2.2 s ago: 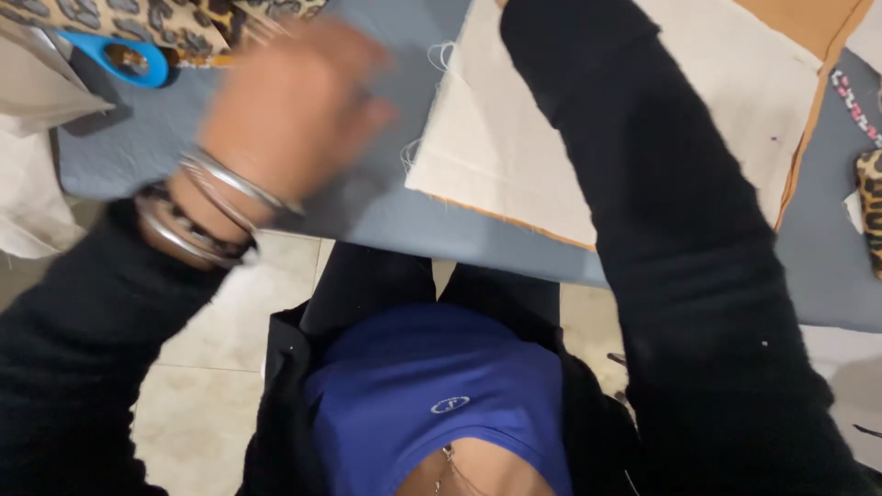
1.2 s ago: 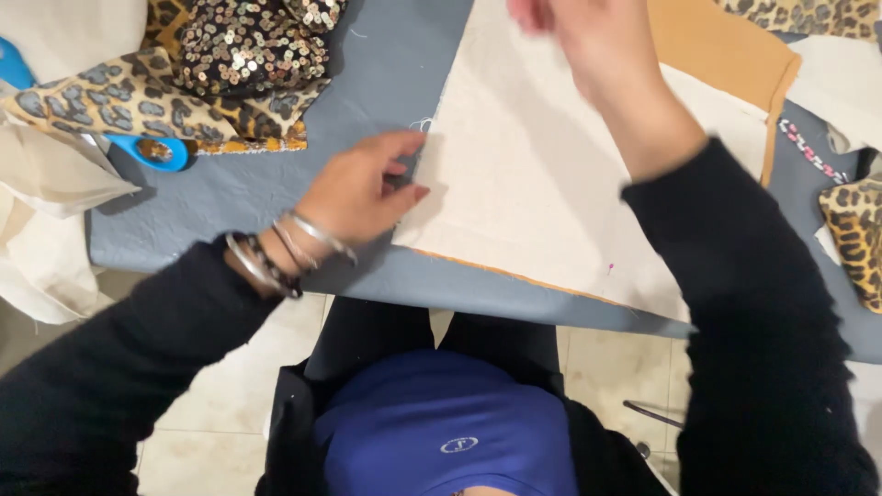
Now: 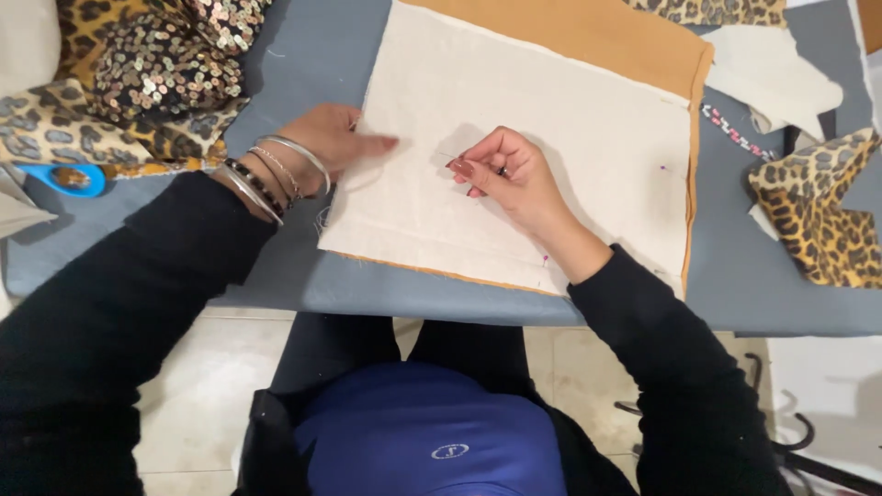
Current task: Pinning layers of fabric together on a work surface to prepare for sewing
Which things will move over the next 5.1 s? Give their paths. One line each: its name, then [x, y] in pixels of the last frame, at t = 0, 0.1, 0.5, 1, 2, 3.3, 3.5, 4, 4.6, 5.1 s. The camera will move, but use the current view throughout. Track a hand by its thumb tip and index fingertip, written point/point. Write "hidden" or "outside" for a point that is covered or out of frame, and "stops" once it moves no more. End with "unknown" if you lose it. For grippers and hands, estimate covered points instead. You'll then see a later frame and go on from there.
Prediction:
layered cream and tan fabric panel: [537, 127] [524, 127] [492, 117] [532, 121] [519, 111] [515, 120] [515, 120] [515, 120] [515, 120] [528, 143]
pale-headed sewing pin: [452, 165] [443, 163] [424, 171] [427, 68] [410, 60] hidden hidden hidden hidden hidden
green-headed sewing pin: hidden hidden hidden hidden hidden hidden hidden outside [381, 137] [406, 179]
left hand: [389, 141]/[372, 138] [392, 160]/[373, 144] [418, 87]/[394, 105] [443, 74]/[413, 69] [422, 57]/[408, 66] [368, 222]/[357, 151] [371, 224]/[359, 171] [363, 229]/[353, 188] [360, 210]/[338, 152] [393, 189]/[389, 178]
right hand: [461, 169]/[468, 159] [459, 173]/[467, 162] [449, 166]/[450, 156] [445, 65]/[456, 45] [430, 56]/[450, 44] [367, 136]/[382, 90] [344, 97]/[338, 74] outside [389, 118]/[396, 121] [420, 171]/[424, 171]

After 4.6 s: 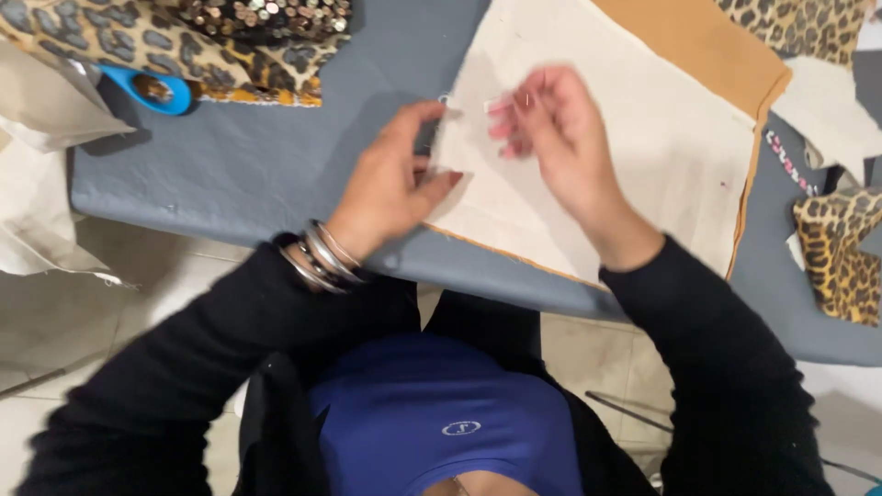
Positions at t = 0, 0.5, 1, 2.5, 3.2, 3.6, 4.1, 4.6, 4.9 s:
layered cream and tan fabric panel: [620, 117] [627, 138] [625, 139] [622, 143] [655, 142] [655, 142] [656, 137] [620, 158] [556, 152]
green-headed sewing pin: [496, 105] [503, 153] [493, 153] [479, 159] stops
left hand: [457, 177]/[444, 112] [492, 161]/[481, 148] [495, 171]/[481, 151] [457, 194]/[452, 110] [515, 272]/[546, 247] [499, 256]/[548, 242] [458, 235]/[511, 222] [389, 165]/[384, 108] [407, 186]/[390, 106]
right hand: [522, 88]/[521, 91] [529, 147]/[528, 148] [521, 154]/[523, 154] [553, 206]/[550, 161] [646, 330]/[660, 296] [709, 308]/[709, 285] [730, 317]/[714, 308] [508, 334]/[500, 317] [568, 280]/[555, 243]

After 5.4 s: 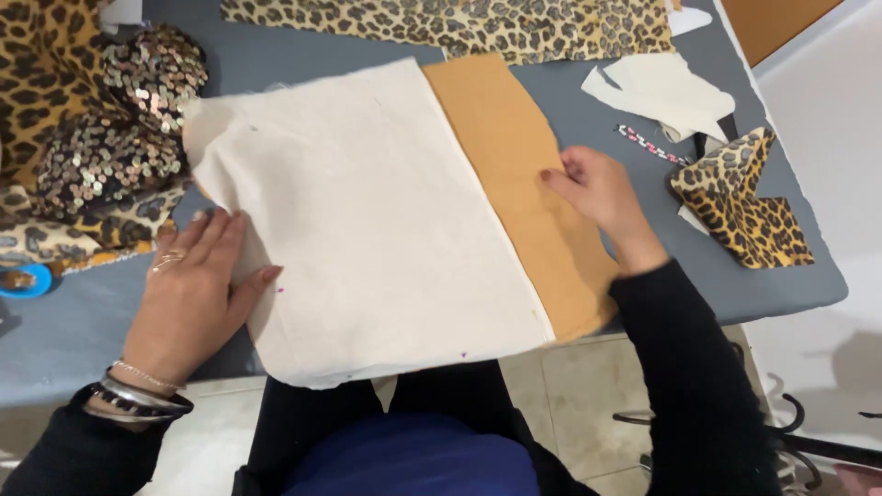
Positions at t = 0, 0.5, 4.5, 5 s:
layered cream and tan fabric panel: [407, 214] [419, 199] [443, 180] [435, 188]
left hand: [274, 271]/[241, 215] [287, 189]/[271, 142] outside outside
right hand: [543, 175]/[567, 182] [574, 204]/[590, 172] unknown

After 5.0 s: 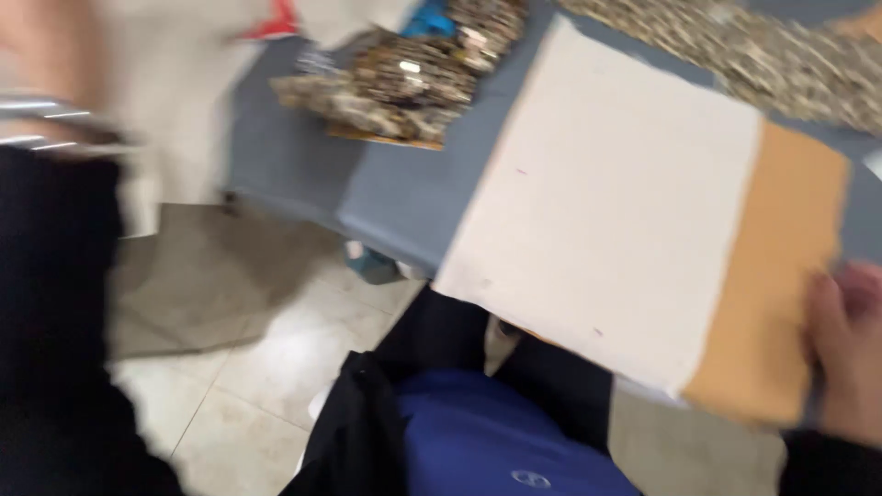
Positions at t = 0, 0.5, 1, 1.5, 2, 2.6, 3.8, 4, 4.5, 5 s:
layered cream and tan fabric panel: [648, 227] [617, 207] stops
narrow cream fabric piece: [172, 110] [644, 335] [716, 245] [709, 211] [877, 297] [768, 261] [689, 312] [733, 345] [725, 358] [715, 348]
left hand: outside [578, 300]/[722, 336] [558, 155]/[573, 133] unknown
right hand: [819, 284]/[826, 290] [684, 404]/[838, 250] outside outside outside/[769, 486] [673, 393]/[669, 381] [807, 451]/[792, 441] [796, 456]/[771, 460] [853, 477]/[783, 430] [781, 451]/[785, 450]

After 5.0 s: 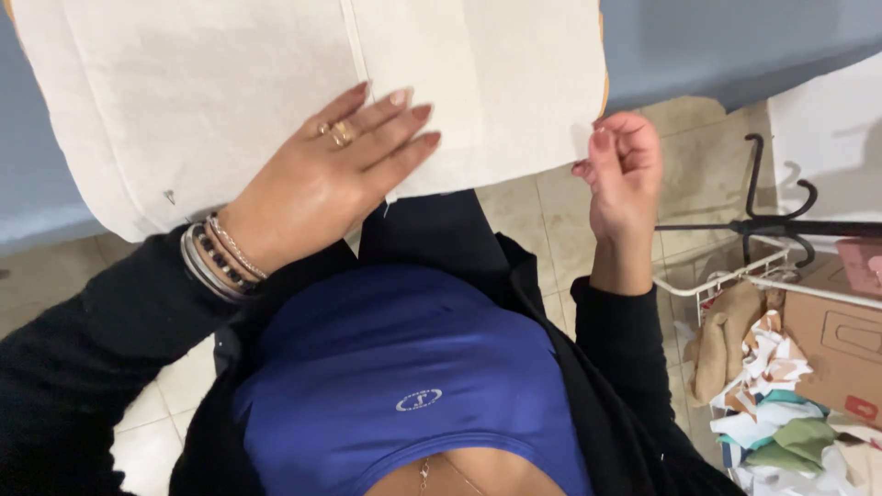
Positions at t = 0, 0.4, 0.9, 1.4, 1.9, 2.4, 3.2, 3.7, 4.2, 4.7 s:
narrow cream fabric piece: [482, 69] outside outside [475, 1] outside outside outside outside outside outside
left hand: [396, 154]/[435, 136] [398, 221]/[429, 139] outside outside outside outside outside outside outside outside
right hand: [599, 131]/[606, 126] [599, 125]/[611, 104] outside outside outside outside outside outside outside outside

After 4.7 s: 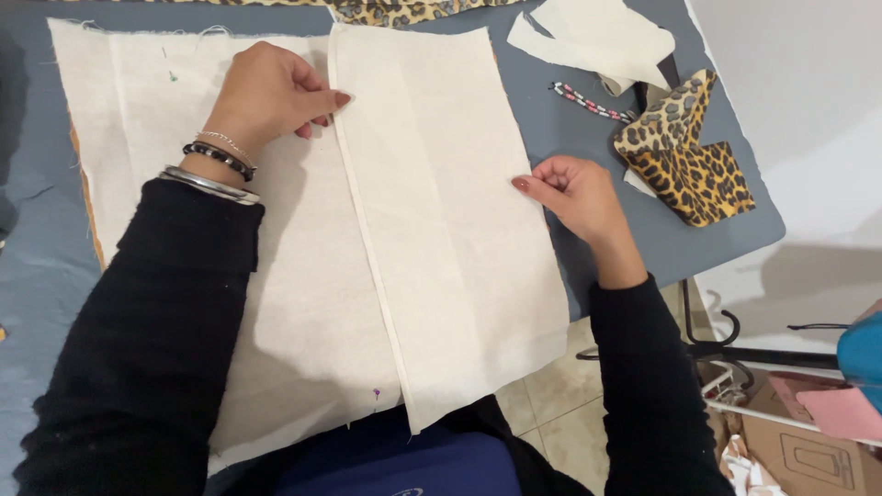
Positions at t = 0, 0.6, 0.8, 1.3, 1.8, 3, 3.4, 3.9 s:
pale-headed sewing pin: hidden hidden hidden hidden hidden [363, 57] [366, 64] [354, 73]
left hand: [348, 100]/[328, 117] [350, 103]/[326, 122] [345, 100]/[325, 113] [339, 89]/[330, 76] [310, 88]/[319, 96] [359, 62]/[357, 64] [350, 69]/[324, 34] [352, 78]/[335, 34]
right hand: [516, 180]/[538, 197] [500, 151]/[523, 118] [384, 66]/[378, 20] [386, 26]/[403, 62] [367, 47]/[374, 25] [375, 49]/[367, 44] [386, 58]/[372, 42] [358, 77]/[357, 80]

